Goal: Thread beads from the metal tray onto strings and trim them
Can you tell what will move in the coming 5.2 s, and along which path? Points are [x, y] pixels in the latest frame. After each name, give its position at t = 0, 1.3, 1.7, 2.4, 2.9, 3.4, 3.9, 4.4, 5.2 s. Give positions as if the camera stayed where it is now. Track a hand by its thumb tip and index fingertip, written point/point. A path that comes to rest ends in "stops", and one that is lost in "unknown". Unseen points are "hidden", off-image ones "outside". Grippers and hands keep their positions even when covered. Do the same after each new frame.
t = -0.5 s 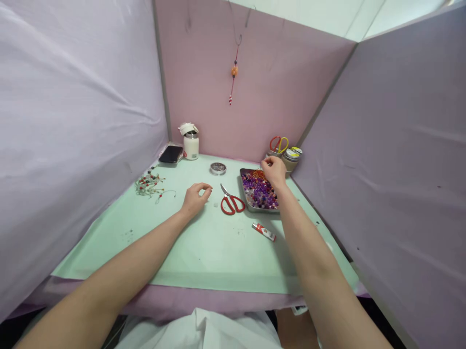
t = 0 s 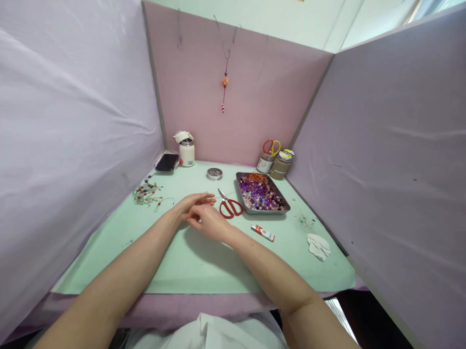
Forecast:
thin red string: [188, 215] [221, 184] [217, 186] [210, 203] [213, 205] [210, 208] [207, 211] [214, 204] [216, 205]
left hand: [209, 193]/[211, 196] [172, 184]/[171, 178] [158, 181]/[150, 175] [158, 175]/[153, 175] [210, 193]/[208, 191] [210, 198]/[210, 195] [205, 192]/[203, 187] [215, 196]/[212, 184] [219, 197]/[218, 199]
right hand: [191, 220]/[191, 223] [288, 179]/[293, 177] [290, 178]/[289, 183] [289, 179]/[293, 185] [216, 197]/[217, 195] [213, 209]/[211, 206] [210, 216]/[211, 214] [220, 198]/[217, 197] [220, 198]/[219, 200]

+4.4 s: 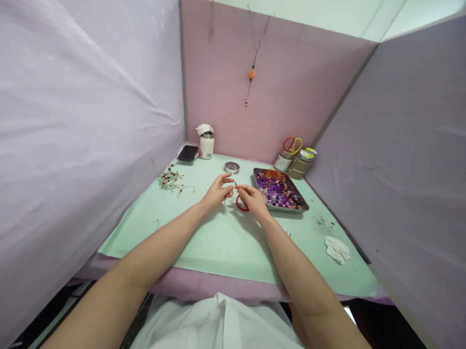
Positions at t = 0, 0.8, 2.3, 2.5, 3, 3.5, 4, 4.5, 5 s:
thin red string: [233, 194] [235, 195] [235, 196] [236, 195] [247, 185] [247, 183] [248, 183] [234, 192] [236, 190]
left hand: [234, 186]/[232, 175] [239, 187]/[237, 190] [239, 190]/[235, 194] [239, 190]/[236, 194] [234, 188]/[232, 190] [220, 182]/[220, 184] [218, 182]/[218, 185] [229, 187]/[229, 190] [231, 188]/[230, 192]
right hand: [239, 189]/[236, 188] [239, 189]/[238, 191] [242, 188]/[237, 189] [240, 189]/[237, 189] [272, 177]/[271, 180] [298, 178]/[295, 183] [299, 180]/[295, 183] [249, 187]/[247, 180] [243, 188]/[242, 193]

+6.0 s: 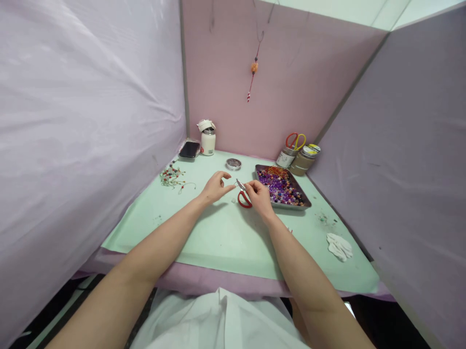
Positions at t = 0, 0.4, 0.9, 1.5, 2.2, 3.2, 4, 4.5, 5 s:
left hand: [234, 186]/[231, 178] [240, 191]/[245, 180] [236, 187]/[239, 189] [238, 187]/[237, 190] [238, 192]/[238, 194] [234, 187]/[233, 190] [237, 189]/[238, 192] [239, 189]/[240, 191] [241, 192]/[244, 193]
right hand: [246, 184]/[245, 190] [243, 187]/[242, 191] [240, 187]/[242, 194] [240, 188]/[242, 194] [242, 189]/[242, 192] [240, 192]/[237, 192] [239, 190]/[239, 193] [240, 190]/[240, 195] [240, 195]/[240, 196]

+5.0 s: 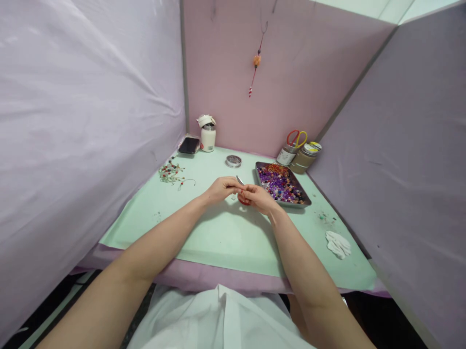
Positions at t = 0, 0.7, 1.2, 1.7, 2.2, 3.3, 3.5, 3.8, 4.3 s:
thin red string: [240, 190] [239, 187] [240, 186] [236, 188] [235, 189] [233, 191] [231, 194] [231, 194] [233, 189]
left hand: [241, 190]/[245, 190] [239, 184]/[239, 185] [242, 186]/[243, 187] [239, 181]/[238, 182] [239, 181]/[238, 182] [235, 179]/[235, 181] stops
right hand: [241, 192]/[241, 193] [243, 185]/[243, 187] [242, 185]/[243, 188] [246, 184]/[245, 184] [238, 189]/[240, 184] [278, 180]/[274, 174] [243, 187]/[235, 183] [231, 191]/[226, 191] [212, 213]/[207, 214]

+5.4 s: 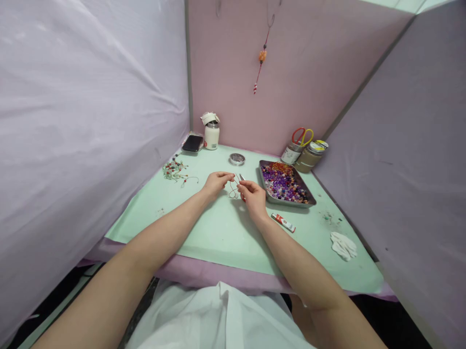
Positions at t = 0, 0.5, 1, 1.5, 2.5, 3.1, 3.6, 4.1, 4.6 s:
thin red string: [233, 189] [234, 191] [236, 191] [237, 191] [257, 188] [253, 182] [251, 186] [241, 189] [241, 188]
left hand: [235, 175]/[235, 177] [236, 176]/[237, 177] [238, 179]/[239, 180] [240, 183]/[244, 183] [248, 197]/[247, 200] [245, 187]/[246, 188] [246, 184]/[246, 184] stops

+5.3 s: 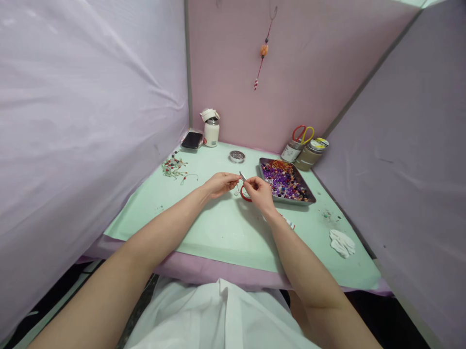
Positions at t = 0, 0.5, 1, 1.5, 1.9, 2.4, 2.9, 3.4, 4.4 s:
right hand: [245, 183]/[246, 186] [245, 183]/[244, 179] [245, 182]/[246, 184] [250, 181]/[251, 184] [254, 179]/[255, 182] [255, 179]/[256, 181] [251, 180]/[253, 181] [243, 186]/[241, 189] [242, 182]/[243, 186]

